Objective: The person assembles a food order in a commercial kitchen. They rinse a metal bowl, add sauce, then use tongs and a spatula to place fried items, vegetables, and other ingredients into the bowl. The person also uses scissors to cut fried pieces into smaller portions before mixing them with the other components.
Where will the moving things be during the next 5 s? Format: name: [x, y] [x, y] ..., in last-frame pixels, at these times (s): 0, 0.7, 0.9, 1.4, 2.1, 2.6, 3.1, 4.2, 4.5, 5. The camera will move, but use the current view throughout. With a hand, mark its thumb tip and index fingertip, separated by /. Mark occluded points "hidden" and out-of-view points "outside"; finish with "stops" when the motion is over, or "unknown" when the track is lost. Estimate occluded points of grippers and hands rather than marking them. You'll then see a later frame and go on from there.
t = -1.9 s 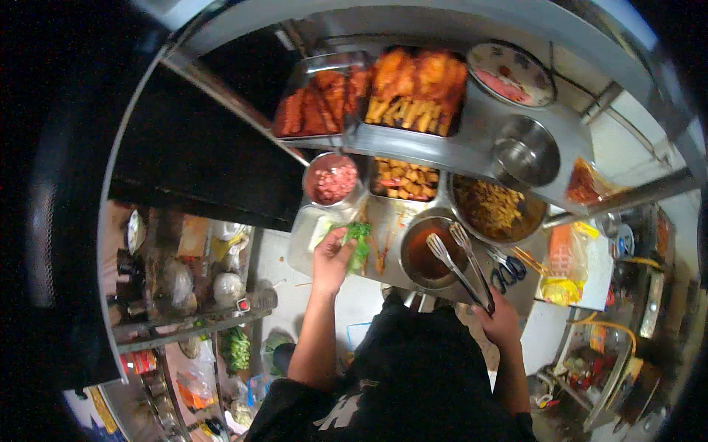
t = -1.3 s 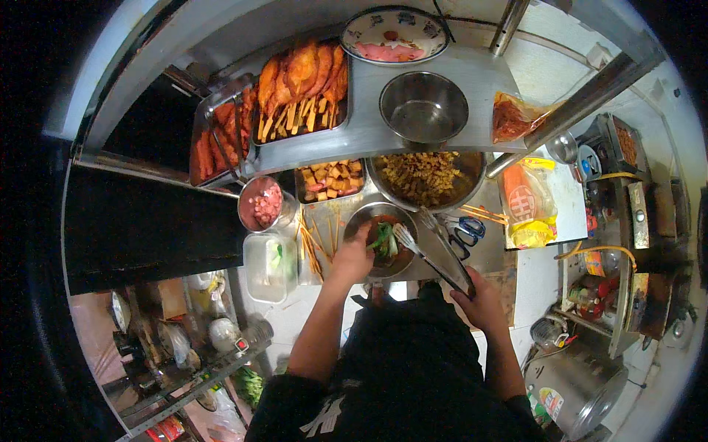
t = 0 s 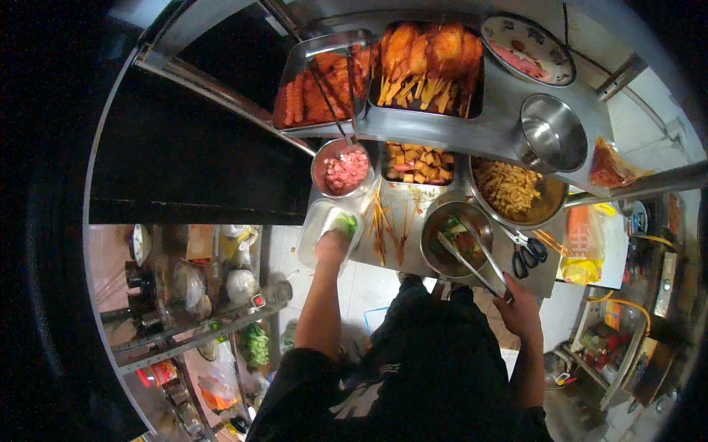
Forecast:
metal tongs with black grips: [478, 261] [479, 264] [474, 263] [474, 261] [501, 257] [485, 271] [478, 269] [523, 254] [548, 222] [525, 222]
bok choy piece: [345, 225] [346, 229] [349, 220] [336, 226] [384, 229] [458, 229] [458, 229] hidden hidden hidden
handful of pink sausage slices: hidden hidden hidden hidden hidden [348, 161] [338, 167] [471, 232] stops
left hand: [342, 237]/[339, 237] [342, 224]/[339, 222] [349, 230]/[346, 223] [333, 224]/[331, 220] [372, 219]/[367, 214] [357, 170]/[347, 156] [340, 159]/[343, 154] [440, 228]/[441, 220] [415, 263]/[413, 260] [426, 281]/[422, 278]
right hand: [498, 303]/[505, 275] [494, 309]/[504, 280] [491, 307]/[501, 278] [490, 305]/[501, 276] [507, 303]/[518, 278] [497, 316]/[507, 294] [488, 313]/[501, 290] [530, 296]/[538, 279] [565, 247]/[572, 233] [542, 238]/[546, 213]

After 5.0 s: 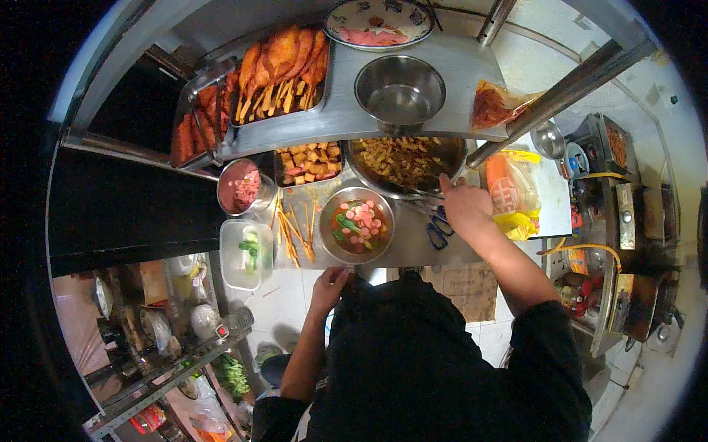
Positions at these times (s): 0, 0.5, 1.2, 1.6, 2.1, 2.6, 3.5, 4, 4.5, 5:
metal tongs with black grips: [426, 191] [425, 186] [395, 237] [417, 188] [403, 208] [375, 248] [419, 176] [409, 161] [392, 237] [419, 240]
portion of crinkle-cut fries: [405, 177] [397, 174] [352, 236] [352, 236] [352, 236] [352, 236] [352, 236] [352, 236] [352, 236] hidden
left hand: [345, 273]/[343, 272] [355, 298]/[340, 282] [360, 273]/[358, 276] [360, 274]/[359, 273] [361, 274]/[358, 276] [362, 274]/[359, 276] [362, 274]/[358, 279] [358, 273]/[356, 279] [361, 274]/[360, 275] [343, 269]/[349, 273]
right hand: [449, 202]/[447, 176] [445, 199]/[441, 184] [428, 240]/[429, 217] [435, 193]/[436, 177] [445, 220]/[443, 205] [417, 248]/[413, 228] [438, 188]/[446, 178] [421, 177]/[428, 163] [433, 242]/[433, 227] [404, 258]/[403, 237]

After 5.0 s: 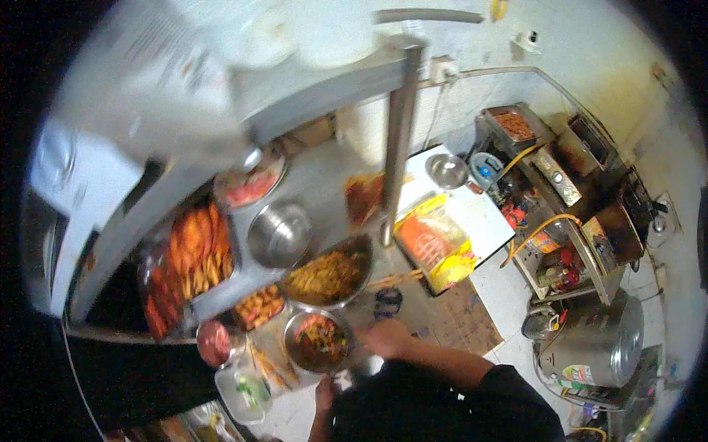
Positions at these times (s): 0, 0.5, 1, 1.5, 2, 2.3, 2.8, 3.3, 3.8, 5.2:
metal tongs with black grips: [345, 343] [349, 319] [337, 321] [326, 346] stops
blue-handled scissors: [386, 296] [386, 296] [386, 296] [386, 296] [386, 296] [385, 294] [364, 362] [338, 374] [345, 375] [358, 360]
fried tofu cube: hidden hidden hidden hidden hidden [275, 337] [299, 352] [304, 360] [311, 357] hidden
left hand: [328, 377]/[336, 377] [321, 391]/[322, 390] [323, 377]/[335, 381] [280, 363]/[276, 360] [262, 301]/[254, 294] [271, 343]/[269, 335] [296, 359]/[291, 350] [310, 365]/[299, 359] [313, 364]/[305, 357] [262, 322]/[261, 315]
right hand: [368, 348]/[360, 332] [360, 338]/[350, 328] [371, 322]/[366, 317] [373, 348]/[369, 332] [393, 327]/[398, 311] [396, 310]/[387, 293] [368, 378]/[359, 349] [343, 390]/[339, 370] [347, 393]/[343, 369] [351, 376]/[360, 357]

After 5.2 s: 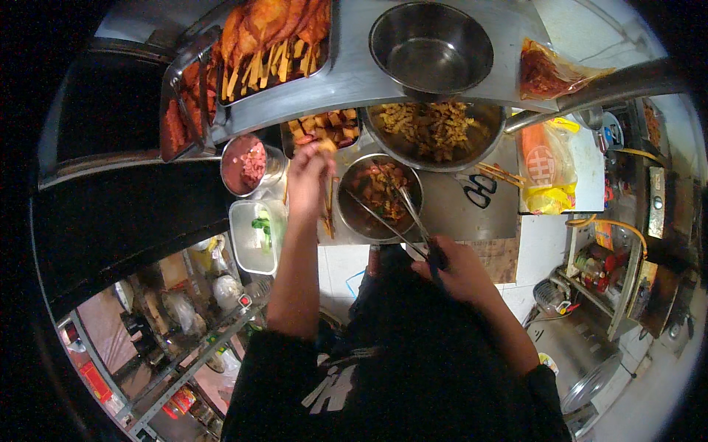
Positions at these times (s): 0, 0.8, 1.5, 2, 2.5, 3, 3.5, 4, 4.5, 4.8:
blue-handled scissors: [431, 252] [407, 260] [439, 251] [443, 254] [395, 253] [409, 258] [412, 255] [435, 256] [399, 249] [393, 265]
fried tofu cube: [326, 147] [373, 219] hidden hidden hidden hidden hidden hidden hidden hidden
fried tofu cube: hidden hidden hidden hidden hidden hidden hidden hidden [369, 211] [371, 226]
left hand: [321, 153]/[321, 144] [369, 226]/[364, 210] [331, 164]/[328, 163] [326, 118]/[311, 116] [359, 220]/[356, 203] [366, 228]/[360, 211] [375, 218]/[369, 205] [327, 140]/[322, 129] [362, 216]/[360, 196] [367, 239]/[362, 220]
right hand: [414, 268]/[430, 246] [393, 285]/[408, 255] [427, 268]/[442, 248] [429, 272]/[446, 257] [384, 277]/[396, 240] [397, 290]/[411, 261] [401, 278]/[417, 258] [422, 273]/[438, 254] [384, 279]/[405, 245] [379, 289]/[396, 255]

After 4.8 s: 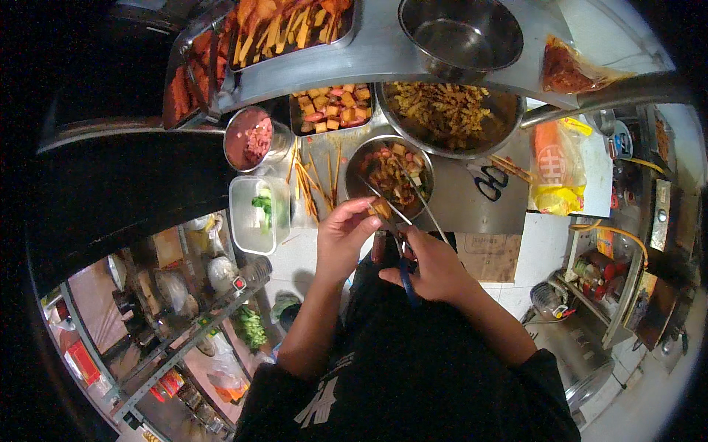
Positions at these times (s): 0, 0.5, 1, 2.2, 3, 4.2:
blue-handled scissors: [402, 250] [406, 252] [407, 250] [452, 248] [412, 255] [469, 246]
fried tofu cube: hidden hidden hidden [334, 124] [384, 211] hidden
left hand: [375, 221]/[370, 201] [372, 216]/[367, 199] [380, 215]/[373, 198] [331, 121]/[327, 114] [376, 212]/[374, 201] [386, 160]/[379, 148]
right hand: [384, 275]/[403, 241] [391, 281]/[409, 253] [392, 271]/[410, 243] [434, 257]/[451, 236] [397, 280]/[414, 248] [453, 260]/[466, 252]

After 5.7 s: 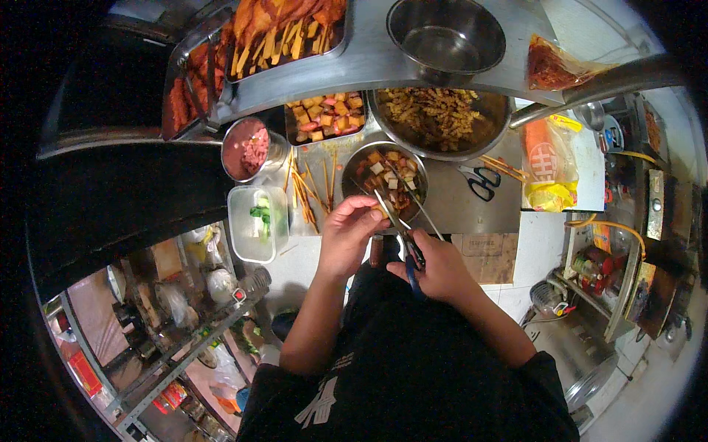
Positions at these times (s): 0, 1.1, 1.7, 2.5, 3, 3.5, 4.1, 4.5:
blue-handled scissors: [405, 241] [420, 244] [453, 256] [397, 247] [404, 252] [408, 249] [487, 235] [467, 235]
fried tofu cube: hidden hidden hidden [365, 206] [374, 210] [383, 200] hidden hidden
left hand: [374, 213]/[373, 198] [373, 190]/[366, 180] [334, 92]/[321, 79] [365, 219]/[358, 194] [370, 218]/[366, 196] [376, 217]/[371, 200] [329, 177]/[326, 169] [338, 131]/[329, 122]
right hand: [393, 268]/[414, 248] [407, 268]/[423, 248] [435, 263]/[451, 248] [383, 270]/[399, 243] [391, 278]/[409, 245] [395, 277]/[411, 250] [474, 245]/[489, 244] [460, 253]/[475, 246]

